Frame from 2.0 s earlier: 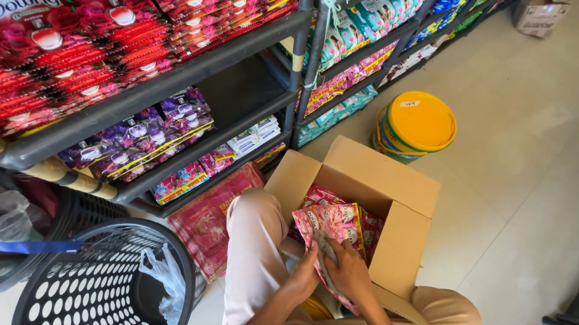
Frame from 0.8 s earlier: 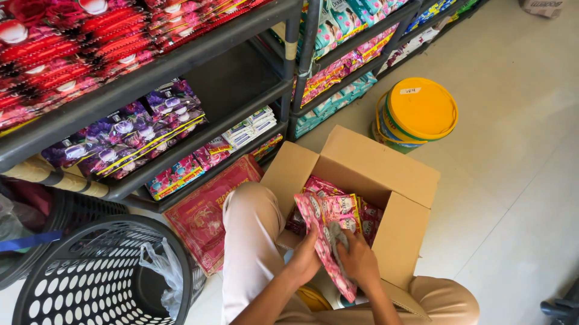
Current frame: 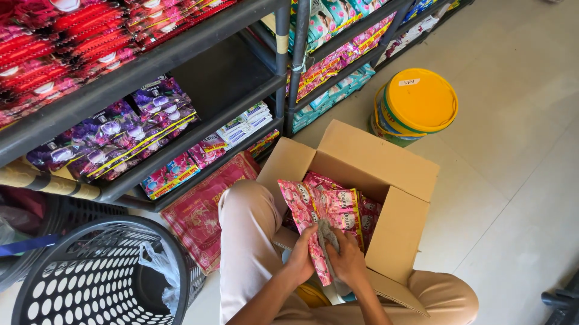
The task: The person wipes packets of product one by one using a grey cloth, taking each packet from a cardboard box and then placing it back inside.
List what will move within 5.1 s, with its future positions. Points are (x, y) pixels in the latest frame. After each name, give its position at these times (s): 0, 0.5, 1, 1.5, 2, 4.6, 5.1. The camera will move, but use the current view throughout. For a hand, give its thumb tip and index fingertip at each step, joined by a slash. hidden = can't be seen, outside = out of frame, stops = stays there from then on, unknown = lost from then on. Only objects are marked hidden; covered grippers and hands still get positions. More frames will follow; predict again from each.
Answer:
left hand: (314, 226)/(328, 225) (312, 229)/(328, 226) (309, 226)/(325, 224) (306, 225)/(325, 225) (305, 224)/(325, 225) (419, 314)/(425, 276) (408, 321)/(396, 260)
right hand: (328, 243)/(331, 228) (328, 237)/(333, 221) (324, 240)/(329, 225) (326, 239)/(332, 225) (327, 242)/(333, 227) (333, 262)/(341, 231) (333, 261)/(340, 233)

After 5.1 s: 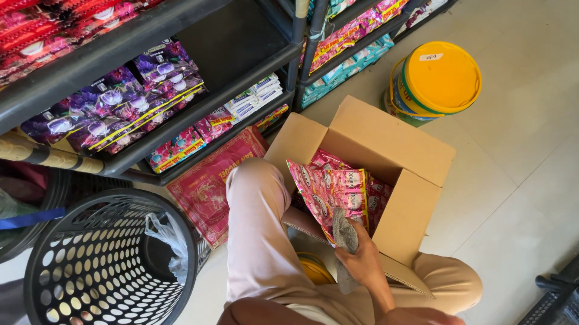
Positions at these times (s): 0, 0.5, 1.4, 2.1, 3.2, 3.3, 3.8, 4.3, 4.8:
pink Downy sachet strip: (329, 194) (340, 190) (321, 198) (326, 193) (325, 193) (324, 196) (323, 199) (340, 203) (343, 205)
grey cloth: (345, 239) (368, 232) (321, 203) (316, 210) (311, 210) (323, 200) (319, 218) (339, 189) (338, 195)
left hand: outside/(423, 263) (343, 213)/(328, 190) (309, 200)/(330, 201) (298, 205)/(318, 207) (292, 203)/(318, 205) (293, 203)/(318, 203) (296, 194)/(307, 195) (312, 203)/(321, 202) (311, 208)/(316, 209)
right hand: (339, 248)/(348, 219) (360, 242)/(368, 217) (326, 200)/(327, 195) (316, 216)/(323, 204) (309, 215)/(314, 204) (318, 208)/(324, 198) (314, 226)/(318, 215) (336, 196)/(343, 183) (337, 198)/(343, 190)

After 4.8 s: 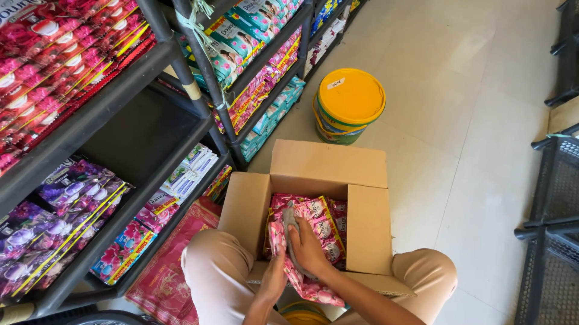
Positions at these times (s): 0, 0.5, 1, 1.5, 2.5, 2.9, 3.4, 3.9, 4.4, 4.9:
pink Downy sachet strip: (306, 230) (300, 235) (286, 237) (276, 241) (275, 248) (275, 248) (274, 248) (278, 243) (303, 229) (301, 225)
grey cloth: (291, 226) (295, 230) (316, 264) (305, 281) (304, 281) (304, 280) (303, 283) (304, 283) (336, 262) (324, 246)
left hand: (276, 247)/(286, 244) (285, 257)/(286, 244) (256, 235)/(271, 226) (237, 247)/(250, 237) (254, 228)/(245, 225) (252, 223)/(246, 217) (255, 226)/(249, 219) (279, 208)/(273, 202) (297, 177)/(291, 165) (275, 200)/(270, 189)
right hand: (290, 229)/(294, 219) (292, 224)/(296, 216) (310, 244)/(304, 237) (293, 262)/(286, 255) (293, 262)/(291, 256) (292, 263)/(290, 257) (291, 265)/(289, 260) (295, 264)/(291, 258) (330, 242)/(328, 242) (329, 239)/(332, 236)

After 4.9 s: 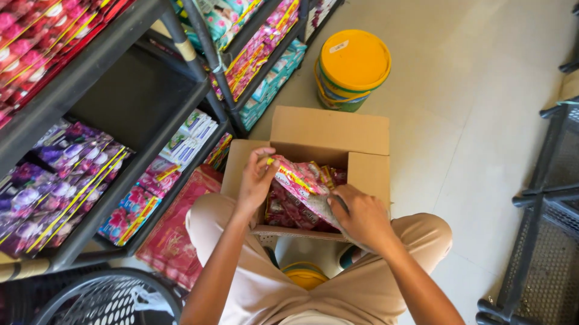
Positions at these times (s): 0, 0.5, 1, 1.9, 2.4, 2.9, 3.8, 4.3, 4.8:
pink Downy sachet strip: (303, 188) (290, 198) (279, 204) (294, 195) (292, 201) (290, 204) stops
grey cloth: (326, 208) (287, 246) (310, 262) (377, 280) (291, 217) (302, 218) (306, 218) (306, 214) (307, 214)
left hand: (278, 164)/(273, 153) (284, 223)/(289, 218) (281, 226)/(291, 230) (288, 206)/(299, 199) (279, 214)/(298, 211) (276, 219)/(293, 215) (274, 231)/(289, 224) (276, 232)/(291, 225) (277, 224)/(297, 220)
right hand: (331, 201)/(333, 199) (290, 245)/(293, 236) (306, 247)/(301, 227) (375, 262)/(361, 254) (291, 222)/(295, 210) (303, 227)/(305, 215) (305, 229)/(309, 222) (304, 223)/(308, 215) (306, 218)/(309, 209)

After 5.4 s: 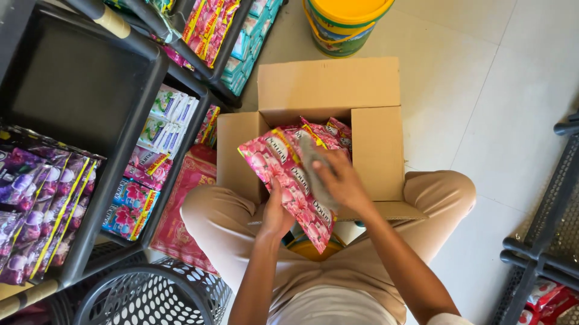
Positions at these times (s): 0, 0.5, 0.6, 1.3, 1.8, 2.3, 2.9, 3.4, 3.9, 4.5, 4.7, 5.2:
pink Downy sachet strip: (292, 176) (288, 175) (286, 173) (283, 179) (283, 182) (288, 184) (297, 169) (306, 175) (306, 174) (308, 172) (305, 177) (301, 172)
grey cloth: (314, 169) (304, 172) (297, 177) (293, 183) (297, 183) (301, 181) (287, 212) (299, 187) (300, 189) (294, 195) (303, 188) (283, 200)
left hand: (272, 179)/(294, 167) (264, 185)/(290, 172) (263, 189)/(289, 175) (260, 201)/(288, 186) (264, 202)/(291, 186) (270, 200)/(287, 184) (264, 182)/(279, 176) (280, 196)/(296, 180) (284, 200)/(297, 188) (285, 201)/(303, 192) (286, 202)/(300, 189) (264, 190)/(282, 181)
right hand: (315, 168)/(313, 154) (303, 176)/(303, 163) (295, 196)/(293, 177) (296, 198)/(293, 181) (298, 194)/(297, 178) (299, 188)/(299, 170) (287, 222)/(284, 205) (297, 185)/(301, 166) (296, 193)/(300, 174) (292, 205)/(293, 184) (294, 189)/(297, 171) (282, 211)/(281, 193)

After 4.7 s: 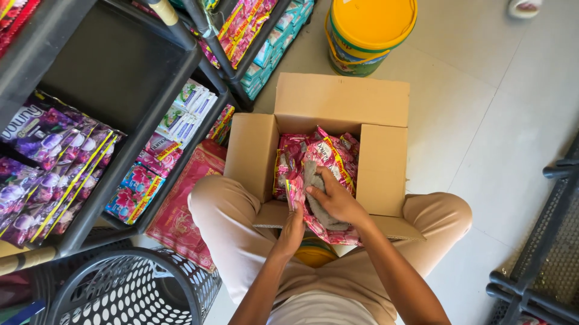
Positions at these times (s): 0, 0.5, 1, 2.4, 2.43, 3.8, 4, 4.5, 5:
pink Downy sachet strip: (317, 181) (313, 175) (315, 172) (315, 171) (315, 171) (316, 176) (314, 180) (314, 181) (313, 194)
grey cloth: (316, 190) (296, 199) (292, 188) (307, 201) (309, 201) (315, 200) (329, 188) (313, 181) (341, 198)
left hand: (296, 202)/(309, 193) (276, 188)/(293, 182) (284, 196)/(301, 187) (283, 192)/(301, 185) (284, 191)/(302, 184) (278, 177)/(293, 159) (281, 179)/(295, 160) (283, 183)/(295, 165) (280, 187)/(294, 169)
right hand: (307, 189)/(312, 173) (294, 208)/(294, 191) (296, 197)/(296, 180) (302, 197)/(300, 187) (304, 195)/(301, 186) (313, 209)/(318, 197) (324, 195)/(329, 184) (311, 197)/(313, 179) (326, 179)/(329, 166)

